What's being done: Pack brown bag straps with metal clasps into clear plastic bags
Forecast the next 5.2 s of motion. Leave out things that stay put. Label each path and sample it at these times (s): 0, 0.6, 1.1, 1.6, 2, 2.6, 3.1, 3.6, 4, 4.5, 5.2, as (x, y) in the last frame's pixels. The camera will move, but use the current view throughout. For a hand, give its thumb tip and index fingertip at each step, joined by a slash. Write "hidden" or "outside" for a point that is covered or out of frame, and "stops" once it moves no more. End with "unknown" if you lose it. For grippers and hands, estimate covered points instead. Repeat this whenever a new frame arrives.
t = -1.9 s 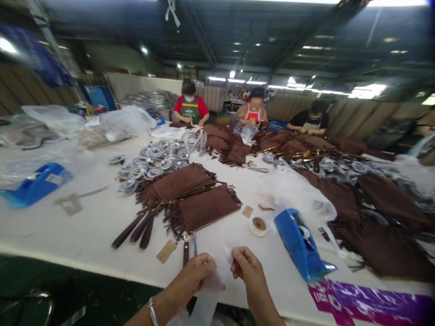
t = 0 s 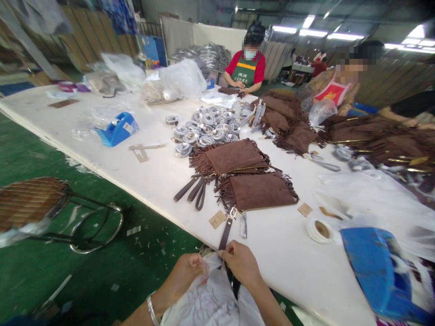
brown fringed pouch with wrist strap: (262, 191) (261, 190) (262, 190) (257, 202) (257, 203) (253, 209) (254, 208) (254, 207) stops
small clear plastic sleeve: (209, 269) (207, 264) (209, 264) (197, 272) (205, 267) (220, 250) (223, 248) (226, 246) (228, 244) (216, 266) (218, 267)
left hand: (211, 265)/(204, 274) (206, 261)/(202, 270) (212, 255)/(213, 265) (197, 271)/(194, 285) (210, 260)/(207, 270) (226, 246)/(224, 252) (225, 245)/(220, 251) (231, 242)/(227, 249) (232, 239)/(230, 243) (238, 235)/(235, 244) (234, 241)/(234, 241)
right hand: (224, 250)/(230, 257) (223, 237)/(230, 245) (219, 240)/(225, 249) (217, 246)/(219, 256) (226, 239)/(225, 247) (234, 246)/(228, 250) (241, 249)/(230, 232) (239, 239)/(230, 235) (240, 240)/(231, 228) (235, 235)/(234, 237) (240, 238)/(235, 232)

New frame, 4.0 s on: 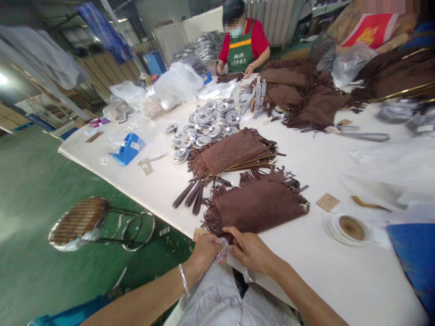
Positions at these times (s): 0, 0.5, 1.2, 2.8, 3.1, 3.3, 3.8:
small clear plastic sleeve: (220, 251) (205, 275) (208, 276) hidden (221, 259) (215, 262) (210, 257)
right hand: (232, 246)/(224, 234) (229, 240)/(230, 242) (231, 245)/(227, 238) outside outside/(418, 297) (247, 257)/(236, 248) (229, 241)/(229, 248)

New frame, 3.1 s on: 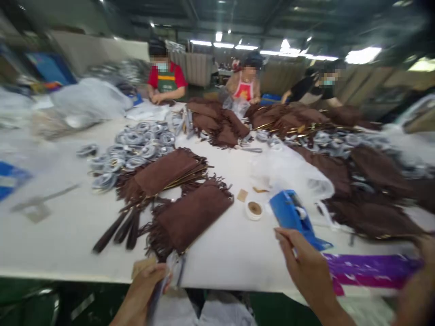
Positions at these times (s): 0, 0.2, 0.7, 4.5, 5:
small clear plastic sleeve: (160, 287) (150, 294) (145, 293) hidden (154, 293)
left hand: (167, 265)/(165, 268) (161, 274)/(156, 275) (150, 269)/(153, 278) unknown
right hand: (275, 239)/(269, 233) (183, 266)/(172, 264) (167, 262)/(168, 269) unknown

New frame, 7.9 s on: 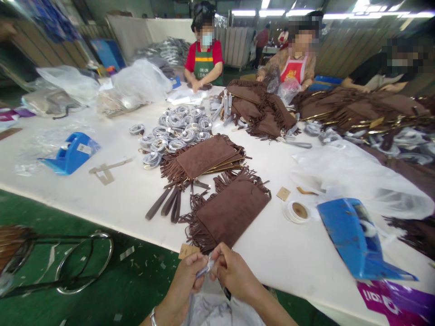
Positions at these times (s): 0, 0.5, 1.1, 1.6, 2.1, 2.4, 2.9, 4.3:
small clear plastic sleeve: (203, 271) (198, 280) (201, 282) (166, 293) (199, 294) (199, 298) (200, 298) (180, 321)
left hand: (210, 256)/(205, 268) (209, 263)/(205, 267) (212, 262)/(208, 273) (211, 273)/(212, 277) (207, 273)/(212, 275) (206, 272)/(212, 276) (206, 273)/(208, 280) (206, 276)/(205, 287)
right hand: (220, 270)/(214, 262) (216, 275)/(205, 262) (213, 277)/(206, 271) (214, 258)/(214, 278) (214, 264)/(213, 276) (216, 266)/(214, 278) (217, 268)/(211, 273) (213, 274)/(210, 282)

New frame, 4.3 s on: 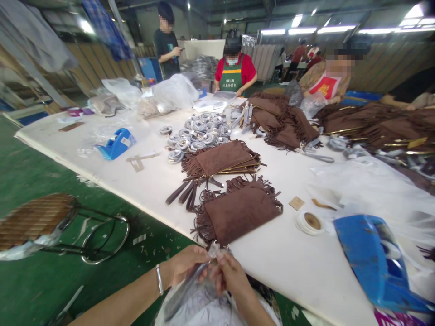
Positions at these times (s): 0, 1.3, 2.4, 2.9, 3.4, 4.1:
brown fringed pouch with wrist strap: (241, 210) (235, 206) (282, 113) (287, 106) (282, 120) (282, 120)
small clear plastic sleeve: (187, 286) (216, 239) (285, 125) (277, 129) hidden hidden
brown fringed pouches with wrist straps: (221, 158) (221, 158) (221, 158) (221, 158) (220, 161) (237, 167)
left hand: (213, 256)/(211, 266) (204, 251)/(208, 259) unknown
right hand: (219, 255)/(215, 264) (235, 214)/(235, 214) (288, 102)/(290, 100) (288, 94)/(289, 96) (242, 149)/(244, 148) (273, 144)/(274, 143)

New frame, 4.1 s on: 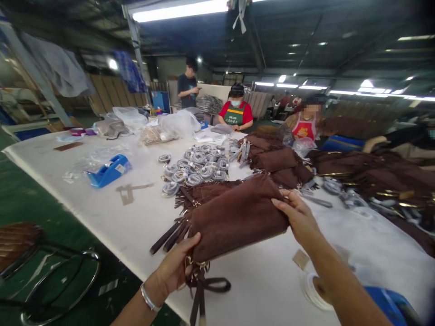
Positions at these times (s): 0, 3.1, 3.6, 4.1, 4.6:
brown fringed pouches with wrist straps: (237, 218) hidden (304, 255) stops
large translucent white plastic bag: (377, 243) (397, 239) (403, 248) (394, 244) (391, 242)
left hand: (202, 232)/(209, 240) (360, 259)/(359, 251) (367, 250)/(363, 246) (366, 256)/(384, 257) (374, 271)/(390, 273)

